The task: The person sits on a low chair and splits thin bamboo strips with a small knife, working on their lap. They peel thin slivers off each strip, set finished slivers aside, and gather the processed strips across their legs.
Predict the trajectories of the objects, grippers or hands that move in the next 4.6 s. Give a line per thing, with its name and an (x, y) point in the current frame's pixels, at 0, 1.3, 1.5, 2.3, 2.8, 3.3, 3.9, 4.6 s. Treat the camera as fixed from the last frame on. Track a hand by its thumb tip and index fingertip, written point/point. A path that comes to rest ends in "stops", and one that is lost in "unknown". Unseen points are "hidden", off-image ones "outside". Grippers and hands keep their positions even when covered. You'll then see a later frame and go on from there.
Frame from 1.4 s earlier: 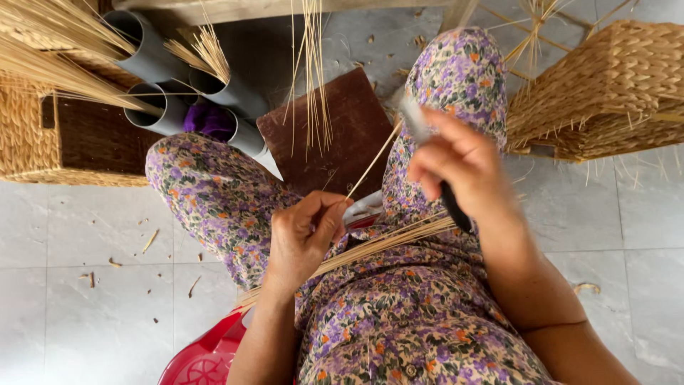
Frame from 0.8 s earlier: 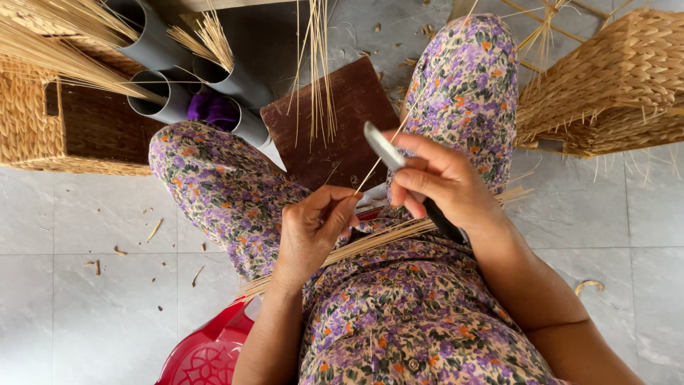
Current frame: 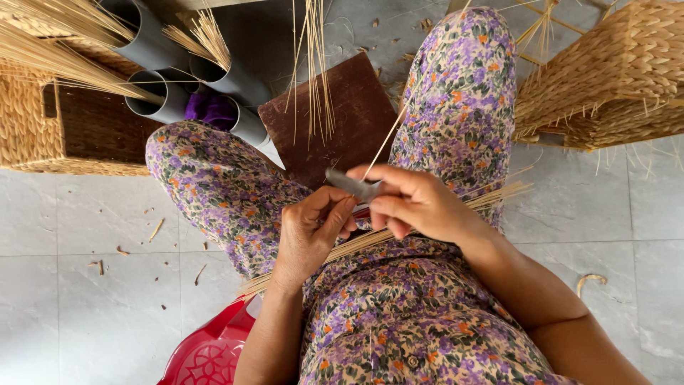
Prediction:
small knife with black handle: (379, 197) (386, 192) (416, 168) (510, 143) (524, 139) (551, 130) (570, 155) (434, 157)
thin bamboo strip: (405, 109) (400, 102) (407, 124) (357, 57) outside hidden hidden hidden
thin bamboo strip: hidden hidden hidden hidden hidden hidden (471, 212) (489, 51)
left hand: (350, 200)/(355, 199) (358, 192)/(362, 192) (362, 194)/(365, 194) (371, 142)/(370, 143) (339, 85)/(337, 94) (405, 200)/(404, 194) (421, 226)/(416, 223) (401, 144)/(400, 143)
right hand: (378, 199)/(359, 169) (381, 192)/(361, 168) (404, 160)/(389, 144) (505, 118)/(492, 93) (517, 111)/(502, 83) (554, 100)/(541, 90) (581, 116)/(566, 112) (423, 150)/(408, 121)

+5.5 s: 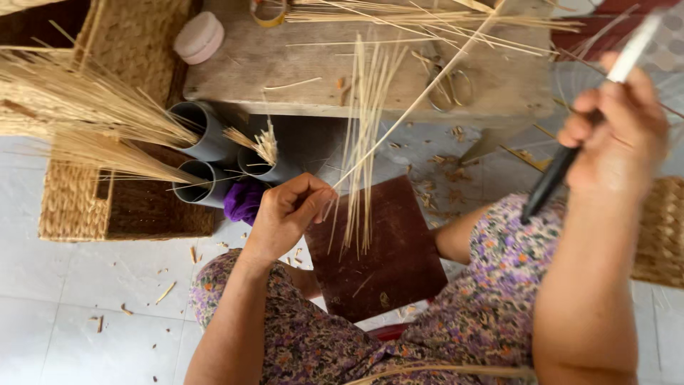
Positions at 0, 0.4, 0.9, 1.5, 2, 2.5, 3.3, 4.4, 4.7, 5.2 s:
small knife with black handle: (593, 118) (425, 196) (582, 150) (463, 167) (504, 145) (460, 164) (420, 190) (401, 188) (424, 182) (464, 162)
thin bamboo strip: (419, 98) (476, 91) (436, 82) (477, 106) (386, 90) (485, 112) (452, 111) (456, 115) (391, 102) (477, 118)
left hand: (327, 192)/(330, 196) (374, 194)/(374, 196) (327, 178)/(329, 183) (375, 189)/(379, 192) (331, 171)/(340, 176) (366, 192)/(369, 195) (370, 181)/(372, 182) (364, 191)/(361, 188) (349, 181)/(350, 178) (355, 194)/(354, 193)
right hand: (612, 82)/(610, 63) (413, 182)/(402, 162) (607, 95)/(604, 89) (457, 142)/(444, 126) (507, 125)/(501, 99) (451, 149)/(441, 133) (413, 181)/(403, 149) (394, 190)/(382, 157) (410, 173)/(407, 141) (460, 142)/(450, 127)

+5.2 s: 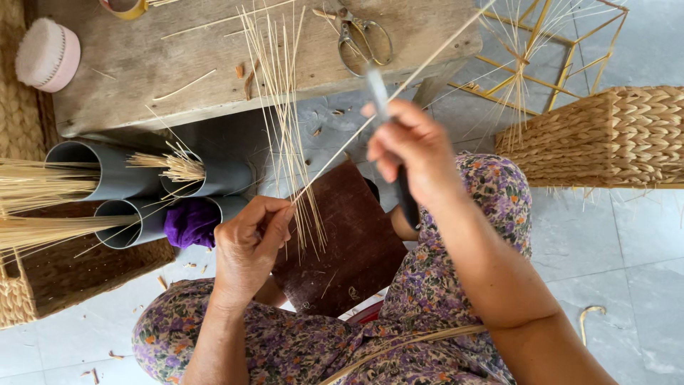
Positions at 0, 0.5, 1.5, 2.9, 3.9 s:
small knife with black handle: (393, 148) (339, 191) (403, 132) (359, 181) (414, 128)
thin bamboo strip: (393, 98) (356, 102) (380, 108) (375, 91) (386, 105)
right hand: (383, 128)/(370, 113) (326, 191)/(309, 170) (398, 113)/(386, 95) (342, 168)/(325, 152) (405, 105)/(394, 80)

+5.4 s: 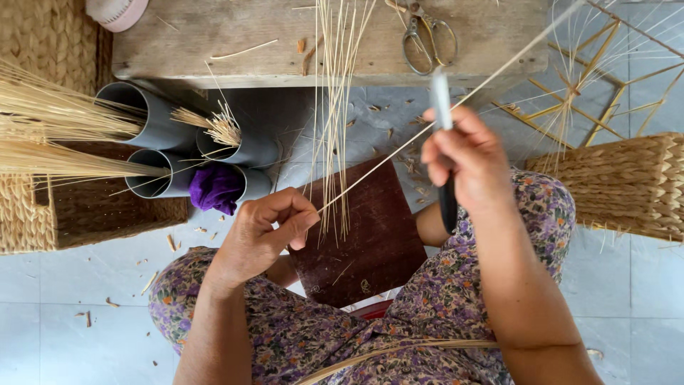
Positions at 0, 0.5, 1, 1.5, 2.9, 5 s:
small knife with black handle: (445, 152) (420, 167) (393, 193) (424, 165) (433, 159) (448, 152)
thin bamboo strip: (449, 110) (432, 118) (481, 113) (462, 118) (469, 111) (428, 138)
left hand: (312, 218)/(310, 224) (308, 218)/(307, 224) (322, 218)/(319, 226) (319, 220)/(316, 227) (329, 206)/(337, 205) outside
right hand: (441, 133)/(430, 114) (413, 154)/(399, 137) (383, 186)/(367, 170) (419, 151)/(407, 142) (431, 141)/(420, 135) (449, 128)/(440, 120)

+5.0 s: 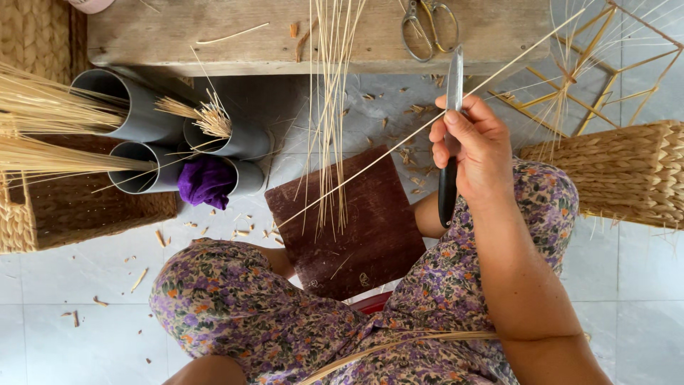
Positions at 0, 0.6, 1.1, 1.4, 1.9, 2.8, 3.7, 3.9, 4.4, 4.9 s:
small knife with black handle: (451, 137) (440, 144) (474, 130) (510, 118) (491, 121) (515, 112) (489, 127) (484, 132) (524, 213) (549, 264)
thin bamboo strip: (431, 123) (455, 105) (445, 124) (376, 107) (451, 108) (330, 77) hidden hidden hidden hidden
left hand: outside (363, 171)/(353, 146) (335, 197)/(353, 193) (317, 185)/(334, 176) (344, 184)/(358, 182) (323, 161)/(337, 164) (331, 144)/(323, 125) (333, 140)/(331, 121) (381, 323)/(384, 310) outside
right hand: (452, 112)/(442, 104) (441, 126)/(429, 118) (483, 112)/(472, 99) (509, 103)/(507, 70) (498, 106)/(497, 84) (529, 84)/(540, 54) (496, 100)/(493, 81) (493, 102)/(489, 85) unknown

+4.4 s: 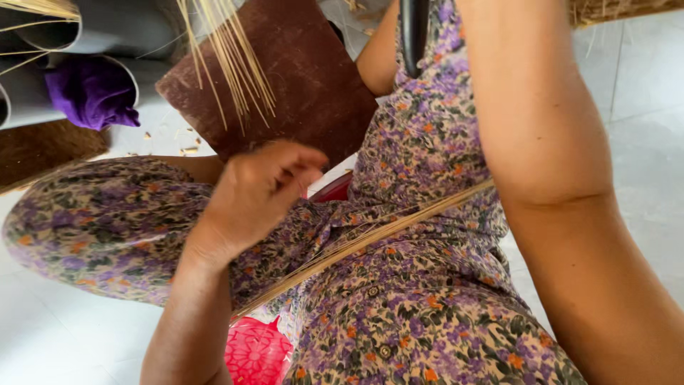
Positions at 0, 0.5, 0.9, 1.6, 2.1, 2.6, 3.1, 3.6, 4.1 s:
small knife with black handle: outside (529, 71) (595, 88) (436, 172) (488, 129) (449, 216) (562, 131) (400, 203) (535, 149)
thin bamboo strip: hidden (428, 219) (375, 150) (405, 144) (419, 115) (519, 121) (414, 193) (361, 124) hidden
left hand: (318, 171)/(321, 157) (387, 244)/(379, 235) (334, 198)/(346, 192) (324, 226)/(338, 211) (218, 276)/(211, 255) (392, 241)/(394, 230) (341, 268)/(348, 258) (296, 205)/(302, 197) unknown

